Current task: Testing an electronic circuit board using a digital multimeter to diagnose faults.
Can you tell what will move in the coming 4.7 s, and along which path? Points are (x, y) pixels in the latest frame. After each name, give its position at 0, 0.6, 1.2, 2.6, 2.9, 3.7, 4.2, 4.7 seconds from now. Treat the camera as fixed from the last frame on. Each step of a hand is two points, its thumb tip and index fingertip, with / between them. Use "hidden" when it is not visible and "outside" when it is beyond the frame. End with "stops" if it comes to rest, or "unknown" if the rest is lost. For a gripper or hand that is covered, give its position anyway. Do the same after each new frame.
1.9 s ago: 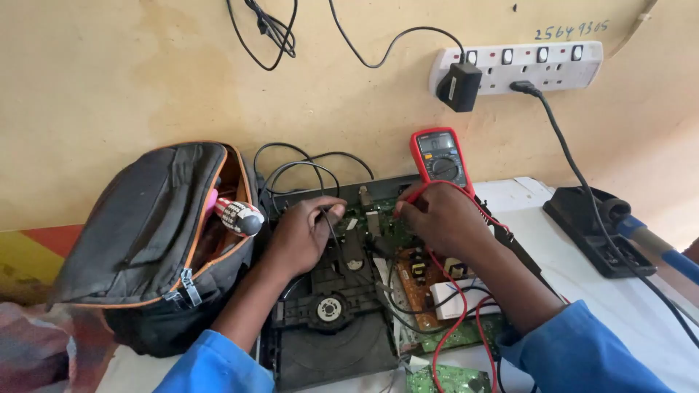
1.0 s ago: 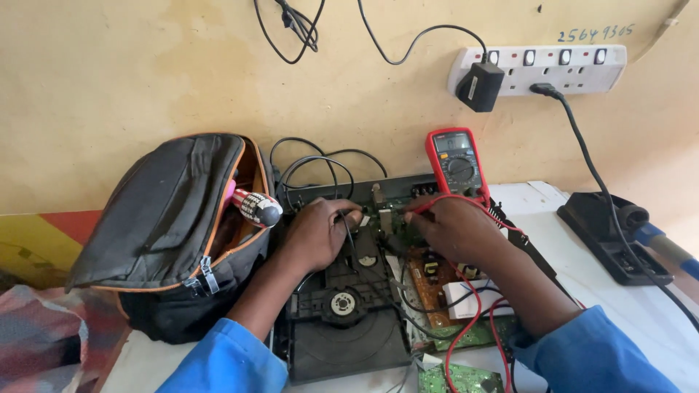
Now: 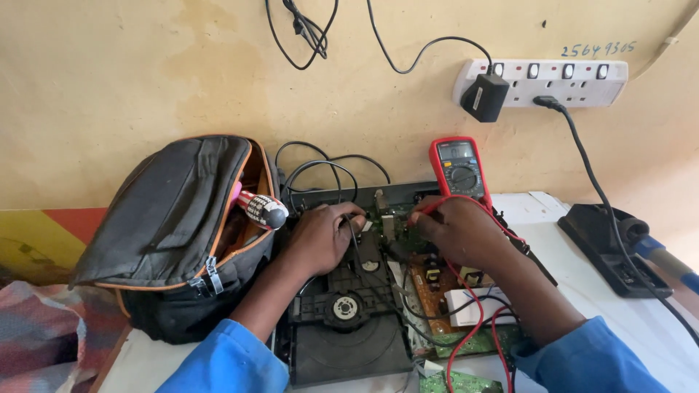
red multimeter probe: (430, 209) (428, 209) (428, 208) (427, 196) (404, 216) (409, 209) (408, 209) (430, 194)
left hand: (362, 211)/(367, 213) (362, 210)/(366, 211) (361, 207)/(366, 209) (357, 194)/(371, 197) (354, 192)/(371, 197) (349, 194)/(365, 203) (349, 192)/(367, 202) (346, 211)/(350, 215)
right hand: (411, 217)/(408, 214) (416, 220)/(413, 226) (415, 217)/(415, 227) (411, 199)/(410, 201) (390, 217)/(376, 208) (393, 213)/(384, 209) (393, 209)/(383, 207) (418, 196)/(417, 201)

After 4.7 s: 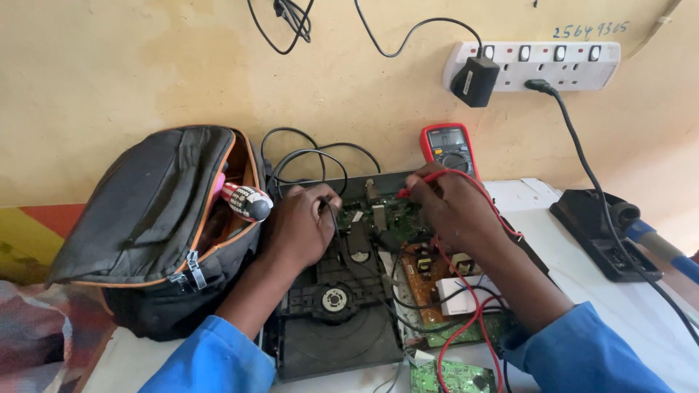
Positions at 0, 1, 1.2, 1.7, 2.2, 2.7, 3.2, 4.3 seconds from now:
red multimeter probe: (421, 182) (428, 196) (426, 199) (426, 195) (425, 194) (419, 196) (419, 198) (429, 178)
black multimeter probe: (325, 203) (329, 206) (329, 206) (329, 207) (327, 204) (328, 205) (328, 205) (399, 193)
left hand: (336, 202)/(340, 205) (337, 206)/(341, 208) (333, 209)/(341, 208) (336, 208)/(341, 210) (337, 205)/(344, 209) (338, 205)/(343, 211) (339, 205)/(344, 208) (419, 194)/(413, 191)
right hand: (408, 185)/(408, 190) (419, 191)/(423, 205) (417, 192)/(421, 209) (417, 188)/(423, 206) (415, 187)/(421, 204) (412, 198)/(414, 205) (413, 198)/(413, 206) (393, 211)/(385, 178)

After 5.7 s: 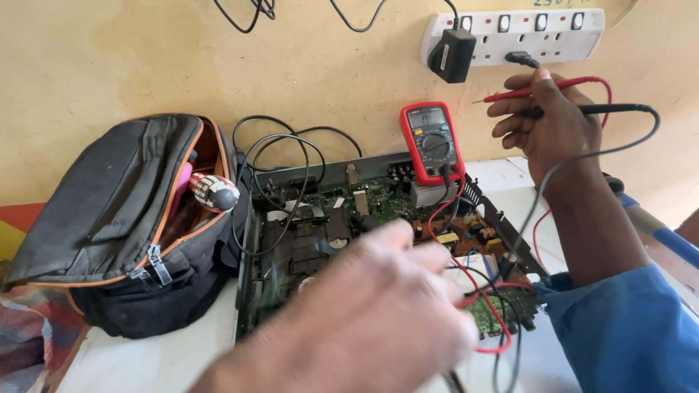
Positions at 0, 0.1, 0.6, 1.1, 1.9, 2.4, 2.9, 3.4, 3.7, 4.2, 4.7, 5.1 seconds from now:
red multimeter probe: (528, 92) (523, 95) (437, 147) (419, 156) (442, 162) (409, 183) (415, 191) (418, 194) (419, 171) (423, 168) (412, 171) (425, 157)
black multimeter probe: (568, 110) (567, 111) (461, 159) (432, 167) (463, 163) (414, 205) (423, 199) (425, 211) (419, 204) (414, 185) (414, 188) (427, 179)
long narrow green circuit board: (450, 374) (422, 339) (368, 267) (360, 256) (301, 249) (298, 257) (301, 254) (295, 261) (282, 251) (292, 199) (284, 209) (290, 214)
left hand: (424, 345)/(423, 352) (387, 291)/(407, 313) (326, 194)/(351, 210) (339, 188)/(359, 153) (319, 258)/(356, 216) (312, 261)/(339, 232) (309, 262)/(336, 227) (305, 264)/(322, 248) (291, 245)/(300, 241) (253, 214)/(322, 171) (263, 178)/(303, 141) (286, 222)/(312, 187)
right hand: (543, 71)/(509, 88) (546, 67)/(501, 91) (401, 156)/(391, 155) (379, 174)/(385, 167) (404, 183)/(403, 183) (385, 233)/(383, 205) (384, 222)/(402, 220) (400, 232)/(405, 216) (385, 193)/(397, 190) (381, 187)/(398, 191) (380, 204)/(394, 185) (386, 182)/(405, 168)

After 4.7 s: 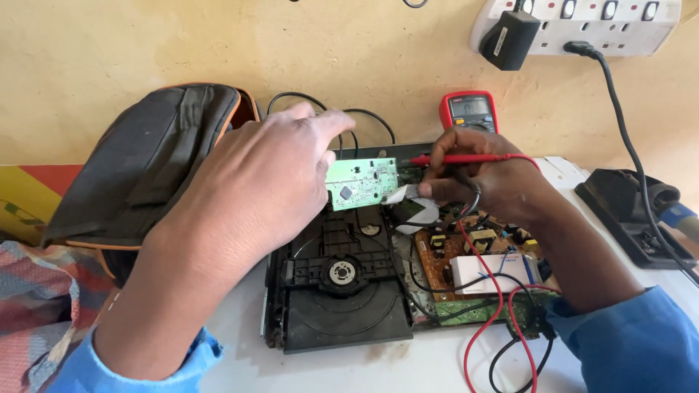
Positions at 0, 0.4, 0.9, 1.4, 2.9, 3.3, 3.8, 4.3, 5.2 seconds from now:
red multimeter probe: (459, 159) (475, 145) (496, 132) (496, 127) (441, 165) (464, 143) (455, 159) (343, 115) (299, 258)
black multimeter probe: (459, 178) (475, 169) (518, 144) (500, 142) (447, 190) (511, 157) (492, 174) (476, 181) (419, 218)
long narrow green circuit board: (328, 188) (330, 195) (348, 169) (344, 182) (378, 286) (383, 307) (377, 309) stops
left hand: (309, 153)/(350, 118) (327, 202)/(353, 168) (369, 189)/(353, 190) (352, 209)/(365, 164) (378, 227)/(365, 226) (371, 221)/(357, 201) (415, 192)/(406, 183) (365, 159)/(356, 169) (331, 243)/(316, 253)
right hand: (421, 192)/(438, 173) (429, 170)/(451, 156) (455, 137)/(470, 138) (450, 142)/(472, 129) (407, 194)/(419, 175) (452, 132)/(420, 144) (427, 141)/(417, 172) (420, 169)/(414, 192) (369, 235)/(366, 239)

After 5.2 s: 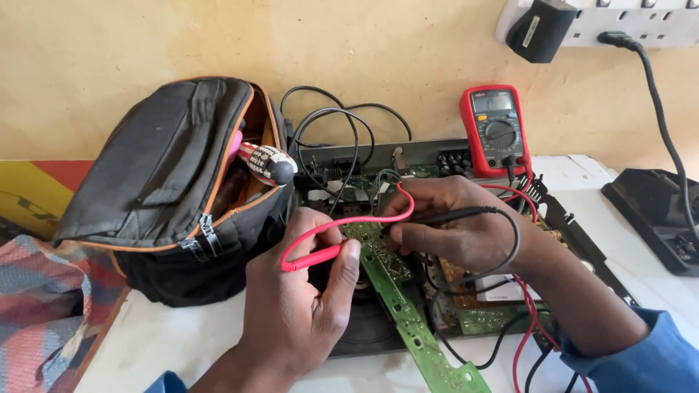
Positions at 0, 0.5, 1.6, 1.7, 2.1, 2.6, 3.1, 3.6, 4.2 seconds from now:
red multimeter probe: (317, 258) (325, 257) (324, 263) (322, 265) (321, 265) (321, 263) (322, 263) (304, 249) (262, 242)
black multimeter probe: (442, 217) (442, 221) (437, 224) (435, 225) (437, 226) (436, 226) (436, 226) (420, 246) (442, 266)
long narrow green circuit board: (404, 313) (404, 313) (404, 313) (404, 313) (404, 313) (404, 313) (404, 313) (399, 315) (405, 294)
left hand: (350, 243)/(334, 253) (353, 243)/(338, 246) (353, 245)/(337, 255) (352, 247)/(338, 253) (351, 246)/(337, 256) (350, 245)/(336, 256) (352, 246)/(339, 251) (340, 230)/(325, 242) (313, 225)/(302, 242)
right hand: (389, 235)/(385, 238) (386, 238)/(384, 242) (385, 239)/(388, 241) (384, 239)/(385, 241) (384, 240)/(387, 244) (382, 238)/(387, 242) (380, 237)/(378, 249) (357, 300)/(386, 238) (369, 319)/(388, 252)

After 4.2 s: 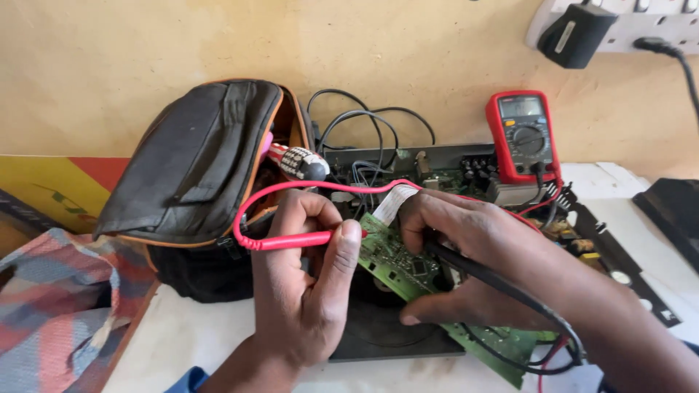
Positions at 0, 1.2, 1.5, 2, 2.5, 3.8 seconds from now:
red multimeter probe: (300, 240) (342, 270) (349, 278) (356, 284) (357, 282) (385, 322)
black multimeter probe: (475, 271) (486, 242) (489, 245) (492, 253) (492, 255) (514, 253)
long narrow green circuit board: (442, 297) (473, 292) (481, 303) stops
left hand: (352, 225)/(338, 242) (389, 263)/(386, 273) (395, 279)/(391, 288) (398, 283)/(392, 294) (397, 281)/(392, 290) (430, 316)/(422, 310)
right hand: (399, 321)/(420, 255) (427, 244)/(421, 222) (440, 281)/(421, 256) (440, 282)/(422, 273) (436, 281)/(419, 274) (460, 288)/(450, 283)

